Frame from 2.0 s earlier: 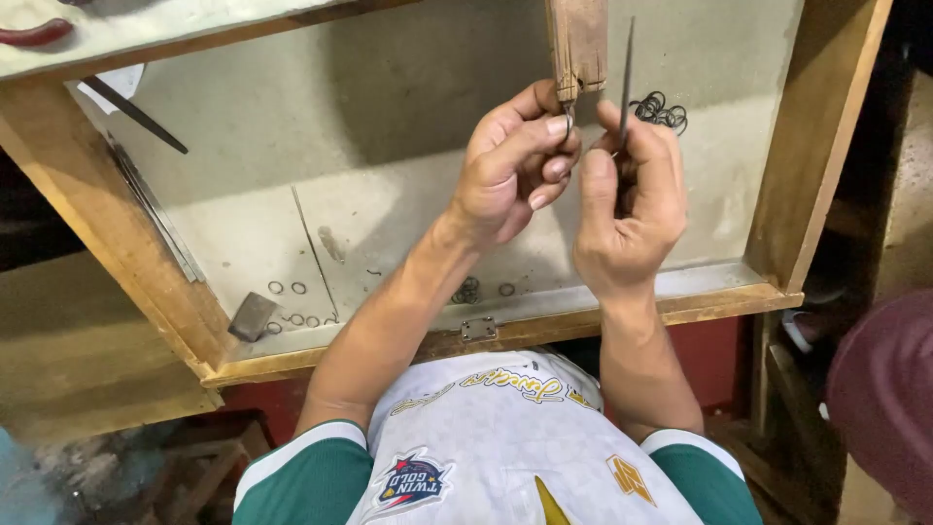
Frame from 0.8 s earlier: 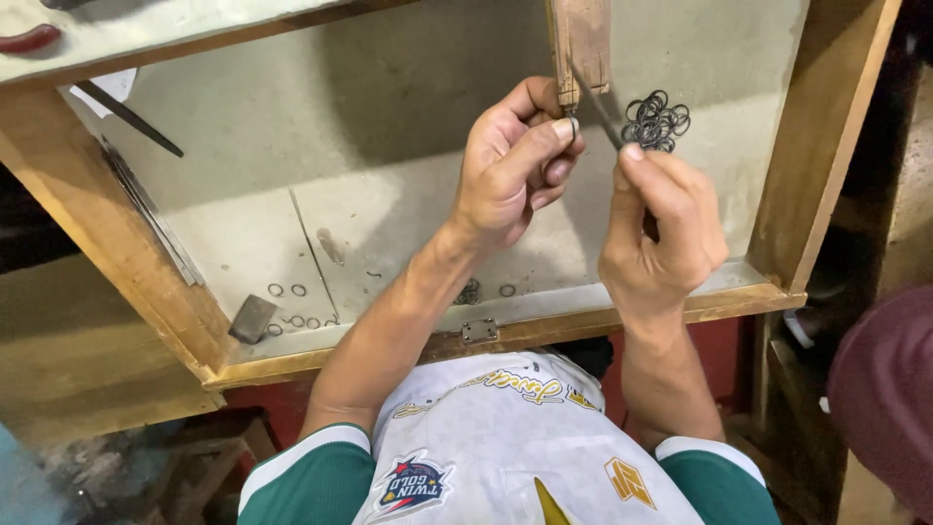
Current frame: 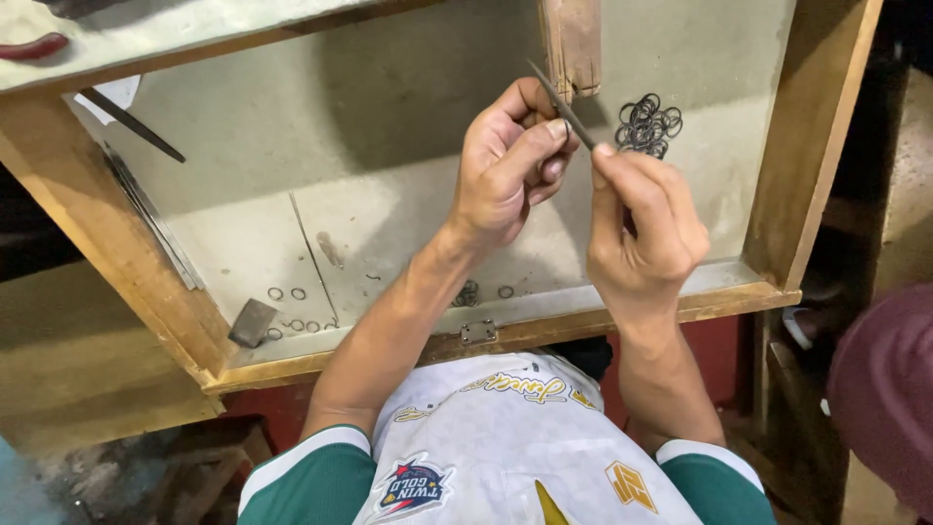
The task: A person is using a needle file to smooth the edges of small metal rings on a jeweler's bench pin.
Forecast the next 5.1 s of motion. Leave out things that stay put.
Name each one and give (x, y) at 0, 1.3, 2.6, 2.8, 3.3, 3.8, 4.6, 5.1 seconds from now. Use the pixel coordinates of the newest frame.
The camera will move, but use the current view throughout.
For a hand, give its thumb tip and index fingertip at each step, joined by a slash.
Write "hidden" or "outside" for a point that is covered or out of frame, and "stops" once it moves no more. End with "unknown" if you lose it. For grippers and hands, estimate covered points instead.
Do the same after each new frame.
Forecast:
needle file: (573, 121) (556, 101) (598, 108) (600, 99) (597, 98) (591, 106) (577, 97) (578, 113)
right hand: (605, 160)/(604, 155) (594, 141)/(593, 126) (563, 152)/(570, 146) (563, 144)/(570, 147) (559, 135)/(568, 138) (580, 145)/(582, 136) (607, 142)/(602, 126) (617, 154)/(605, 138)

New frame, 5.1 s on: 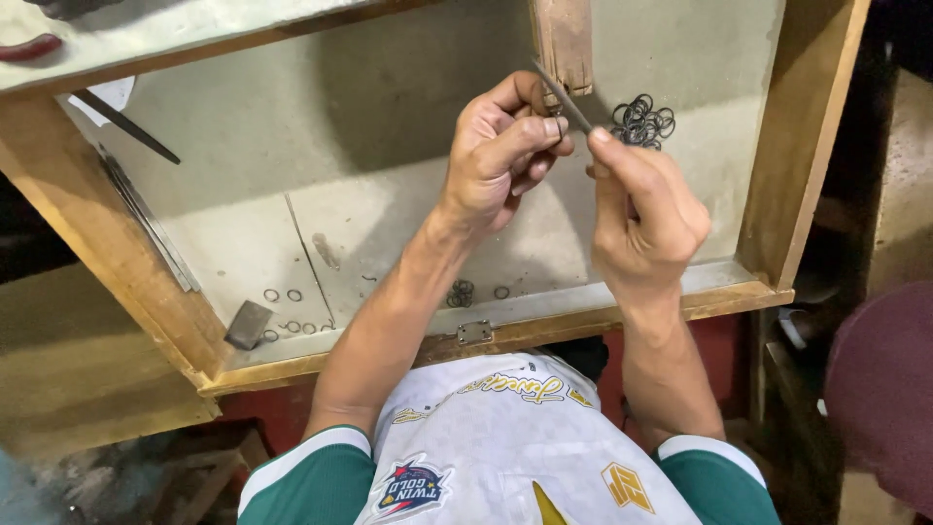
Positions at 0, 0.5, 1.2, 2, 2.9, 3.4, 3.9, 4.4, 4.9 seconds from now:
needle file: (574, 112) (572, 124) (552, 100) (562, 109) (589, 139) (585, 138) (729, 154) (657, 108) (658, 119)
small metal ring: (560, 127) (559, 126) (562, 129) (559, 128) (561, 127) (561, 126) (530, 238) (513, 250) (495, 263)
left hand: (557, 122)/(550, 115) (559, 123)/(543, 119) (557, 124)/(557, 114) (559, 122)/(558, 114) (557, 122)/(539, 114) (557, 121)/(539, 114) (511, 234)/(530, 226) (503, 269)/(526, 263) (582, 155)/(592, 137)
right hand: (613, 153)/(601, 137) (613, 160)/(598, 144) (594, 141)/(581, 124) (599, 144)/(590, 129) (629, 168)/(617, 157) (625, 170)/(612, 159) (723, 161)/(723, 155) (662, 131)/(673, 118) (609, 147)/(626, 136)

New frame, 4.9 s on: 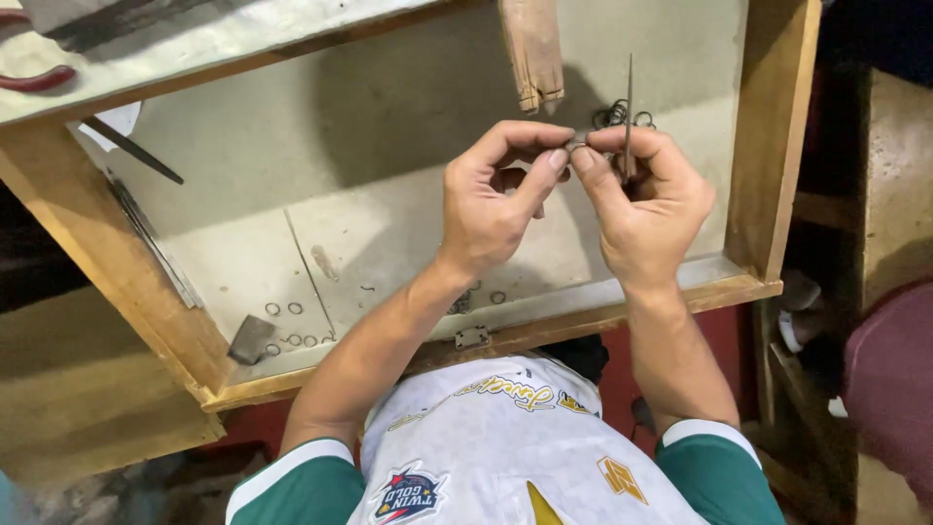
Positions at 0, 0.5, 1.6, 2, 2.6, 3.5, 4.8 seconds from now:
needle file: (628, 120) (596, 115) (614, 130) (568, 140) (519, 97) (517, 83) (537, 115)
small metal ring: (574, 144) (538, 149) (535, 132) stops
left hand: (558, 155)/(565, 138) (528, 150)/(525, 134) (532, 130)/(521, 126) (533, 131)/(528, 121) (531, 129)/(525, 128) (533, 126)/(524, 124) (531, 125)/(520, 118)
right hand: (584, 148)/(599, 137) (546, 155)/(561, 149) (581, 171)/(584, 153) (594, 181)/(591, 156) (574, 141)/(550, 122) (565, 134)/(551, 113) (588, 145)/(571, 132)

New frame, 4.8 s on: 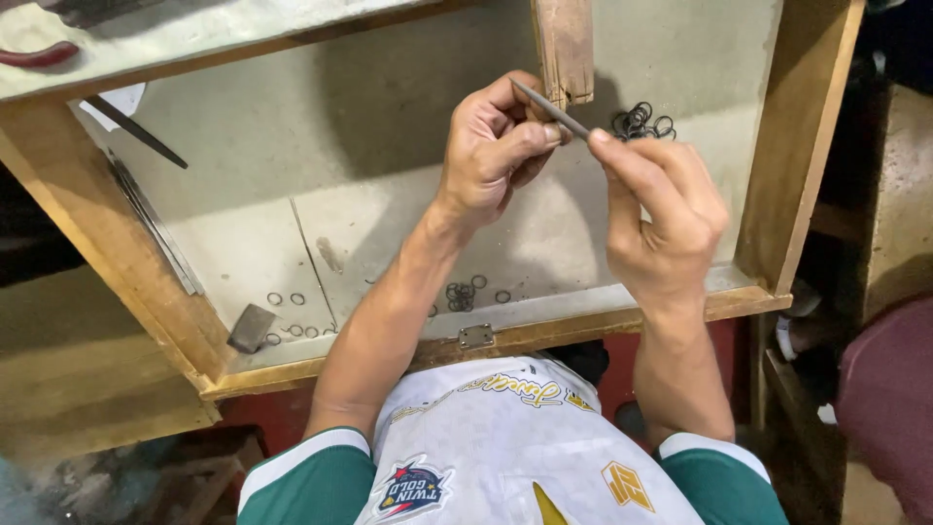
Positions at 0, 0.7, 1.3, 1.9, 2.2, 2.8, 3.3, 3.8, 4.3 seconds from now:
needle file: (564, 120) (620, 143) (607, 141) (617, 107) (615, 124) (610, 128) (598, 150) (577, 100) (548, 98)
small metal ring: (561, 133) (564, 132) (566, 136) (567, 162) (559, 145) (559, 137) stops
left hand: (558, 130)/(546, 121) (562, 130)/(544, 123) (559, 135)/(546, 121) (556, 162)/(558, 143) (551, 150)/(546, 135) (552, 136)/(546, 128) (555, 132)/(545, 126) stops
right hand: (615, 153)/(599, 139) (651, 177)/(645, 168) (637, 171)/(633, 159) (583, 159)/(578, 156) (561, 160)/(578, 168) (559, 149)/(573, 159) (621, 188)/(629, 171) (601, 148)/(601, 137) (579, 145)/(579, 134)

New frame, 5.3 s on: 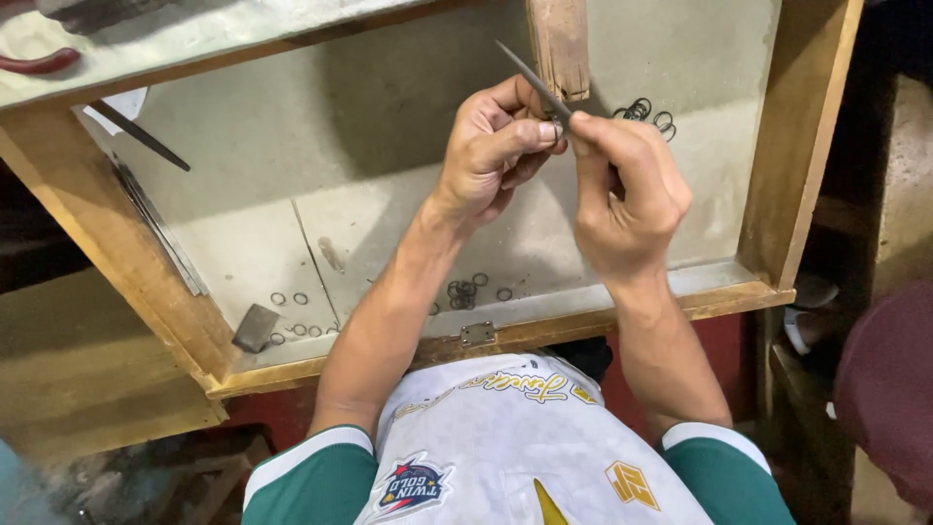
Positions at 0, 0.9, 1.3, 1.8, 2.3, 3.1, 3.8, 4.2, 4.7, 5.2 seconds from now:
needle file: (544, 90) (545, 100) (726, 133) (672, 115) (612, 144) (593, 127) (580, 148) (559, 122) (567, 130) (597, 151)
small metal ring: (557, 131) (559, 131) (556, 166) hidden hidden (485, 299) stops
small metal ring: hidden hidden hidden hidden (576, 163) (545, 143) (557, 137) stops
left hand: (554, 128)/(548, 127) (559, 129)/(548, 124) (543, 162)/(543, 138) (508, 277)/(524, 268) (562, 166)/(565, 143) (550, 138)/(532, 130) (555, 131)/(543, 124) (554, 134)/(546, 131) (556, 135)/(544, 125) (558, 132)/(542, 123)
right hand: (582, 132)/(579, 123) (587, 141)/(581, 131) (723, 154)/(743, 127) (687, 138)/(692, 127) (589, 168)/(620, 154) (564, 162)/(618, 138) (607, 183)/(604, 175) (586, 163)/(587, 152) (602, 159)/(594, 158) (634, 177)/(622, 176)

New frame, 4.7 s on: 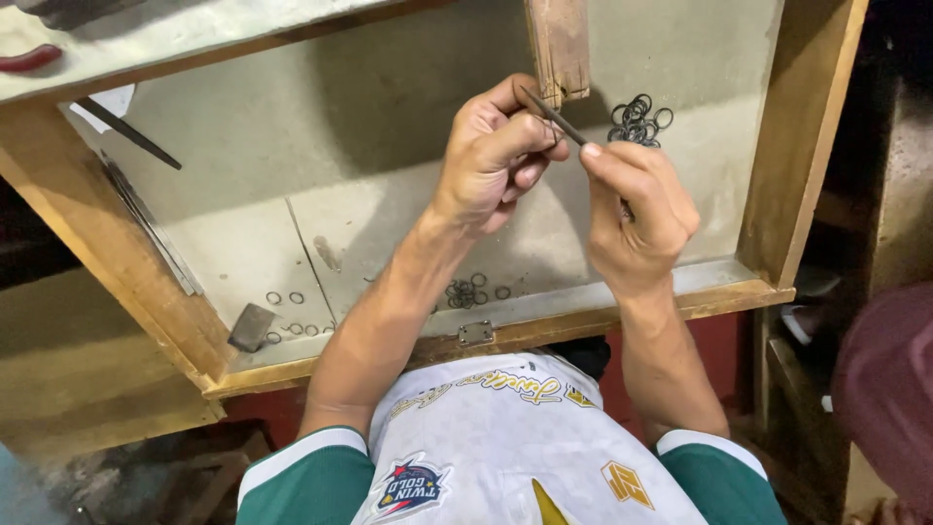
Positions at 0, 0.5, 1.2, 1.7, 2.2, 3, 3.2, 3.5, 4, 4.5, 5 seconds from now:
needle file: (563, 125) (593, 147) (586, 141) (598, 141) (554, 102) (593, 152) (611, 139) (557, 117) (629, 151) (579, 130) (591, 126)
right hand: (599, 156)/(590, 155) (631, 174)/(619, 172) (623, 171)/(613, 167) (640, 166)/(635, 166) (596, 135)/(589, 121) (633, 179)/(626, 174) (647, 166)/(639, 160) (591, 154)/(587, 145) (647, 182)/(645, 173) (607, 151)/(606, 148) (620, 153)/(615, 149)

